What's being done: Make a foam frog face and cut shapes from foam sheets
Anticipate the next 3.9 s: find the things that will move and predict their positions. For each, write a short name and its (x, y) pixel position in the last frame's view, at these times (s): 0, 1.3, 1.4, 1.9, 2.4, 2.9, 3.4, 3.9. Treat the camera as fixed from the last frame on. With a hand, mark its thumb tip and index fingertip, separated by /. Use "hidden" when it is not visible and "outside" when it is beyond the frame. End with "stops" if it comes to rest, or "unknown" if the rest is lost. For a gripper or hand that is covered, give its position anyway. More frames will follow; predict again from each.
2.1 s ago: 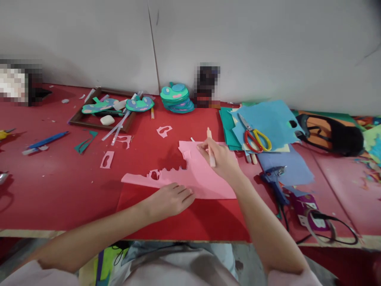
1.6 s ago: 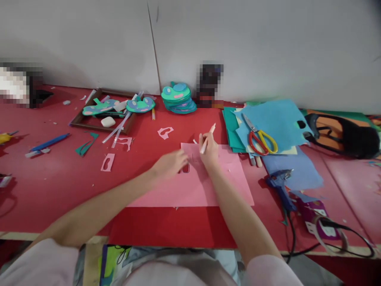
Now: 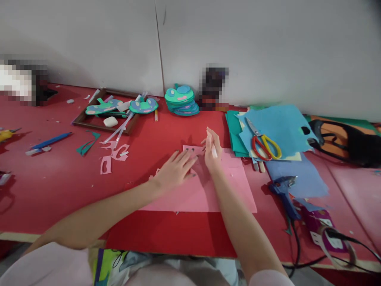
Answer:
peach-colored pen: (213, 145) (207, 147) (207, 147) (205, 147) (203, 146) (203, 147) (203, 147) (206, 147)
right hand: (209, 138)/(207, 130) (192, 141)/(196, 149) (191, 141)/(196, 149) (190, 141)/(193, 149) (188, 141)/(192, 149) (188, 141)/(192, 149) (188, 141)/(192, 149) (192, 140)/(195, 148)

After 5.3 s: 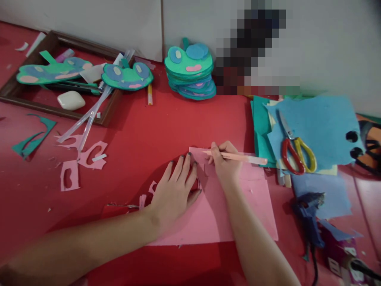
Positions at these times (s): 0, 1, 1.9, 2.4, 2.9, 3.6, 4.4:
peach-colored pen: (235, 157) (235, 157) (239, 157) (239, 156) (225, 158) stops
right hand: (214, 143)/(217, 156) (214, 143)/(218, 156) (219, 144)/(223, 156) (219, 146)/(223, 157) (206, 146)/(211, 157) stops

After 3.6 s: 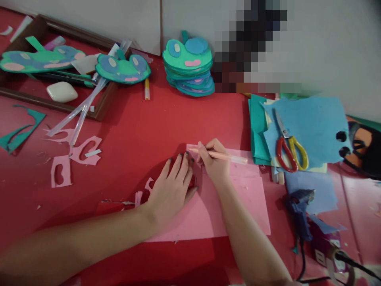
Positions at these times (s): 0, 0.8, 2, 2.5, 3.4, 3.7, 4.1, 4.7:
peach-colored pen: (219, 155) (220, 155) (227, 154) (227, 156) (225, 155) (233, 153) stops
right hand: (199, 143)/(204, 154) (201, 143)/(206, 154) (207, 144)/(214, 156) (208, 145)/(214, 156) (203, 143)/(211, 157) (211, 142)/(217, 156) (212, 143)/(218, 156) (215, 142)/(221, 156)

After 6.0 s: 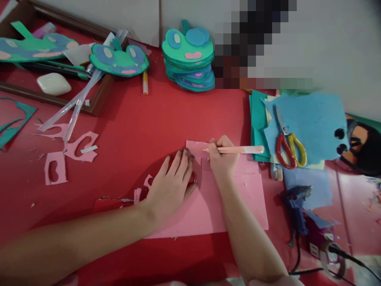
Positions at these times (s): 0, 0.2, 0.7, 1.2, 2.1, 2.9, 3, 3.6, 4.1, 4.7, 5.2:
peach-colored pen: (233, 149) (236, 149) (237, 149) (234, 149) (228, 150) (224, 150) (223, 150) (221, 150) (221, 148) (241, 147) (229, 152)
right hand: (212, 140)/(218, 153) (216, 139)/(221, 152) (217, 136)/(221, 151) (213, 135)/(219, 150) (205, 137)/(212, 151) (198, 136)/(206, 150) (198, 137)/(205, 150) (194, 139)/(201, 149) (198, 137)/(204, 149) (224, 130)/(220, 142) (206, 135)/(210, 149)

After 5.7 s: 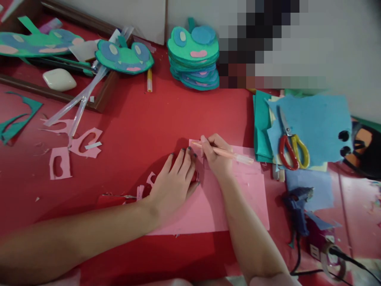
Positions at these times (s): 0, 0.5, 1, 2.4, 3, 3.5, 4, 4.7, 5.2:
peach-colored pen: (224, 153) (225, 152) (226, 153) (233, 152) (238, 152) (258, 159) (226, 147) (98, 124) (98, 124)
right hand: (202, 137)/(206, 151) (207, 136)/(209, 151) (207, 136)/(210, 151) (213, 137)/(214, 151) (221, 138)/(220, 150) (240, 139)/(236, 152) (226, 133)/(229, 125) (238, 150)/(229, 144) (284, 152)/(293, 147)

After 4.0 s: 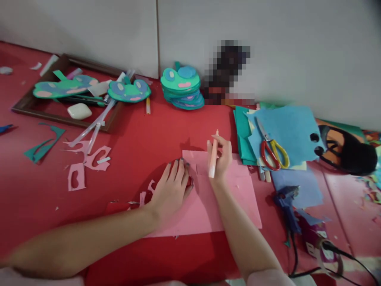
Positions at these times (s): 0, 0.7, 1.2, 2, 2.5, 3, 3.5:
large pink foam sheet: (201, 199) (201, 199) (201, 199) (204, 190) (206, 194) (206, 195) (206, 197)
peach-colored pen: (214, 154) (110, 142) stops
red and yellow scissors: (270, 146) (270, 146) (267, 141) (248, 151) (235, 145) (226, 126) (221, 126)
left hand: (190, 183)/(187, 166) (197, 191)/(195, 186) (196, 190)/(195, 187) (174, 148)/(175, 151) (183, 153)/(185, 153) (189, 151)/(190, 153) (188, 149)/(189, 152)
right hand: (211, 143)/(213, 136) (220, 156)/(214, 151) (266, 155)/(273, 151) (250, 166)/(254, 158) (245, 155)/(239, 143) (238, 131)/(229, 123) (229, 128)/(219, 122)

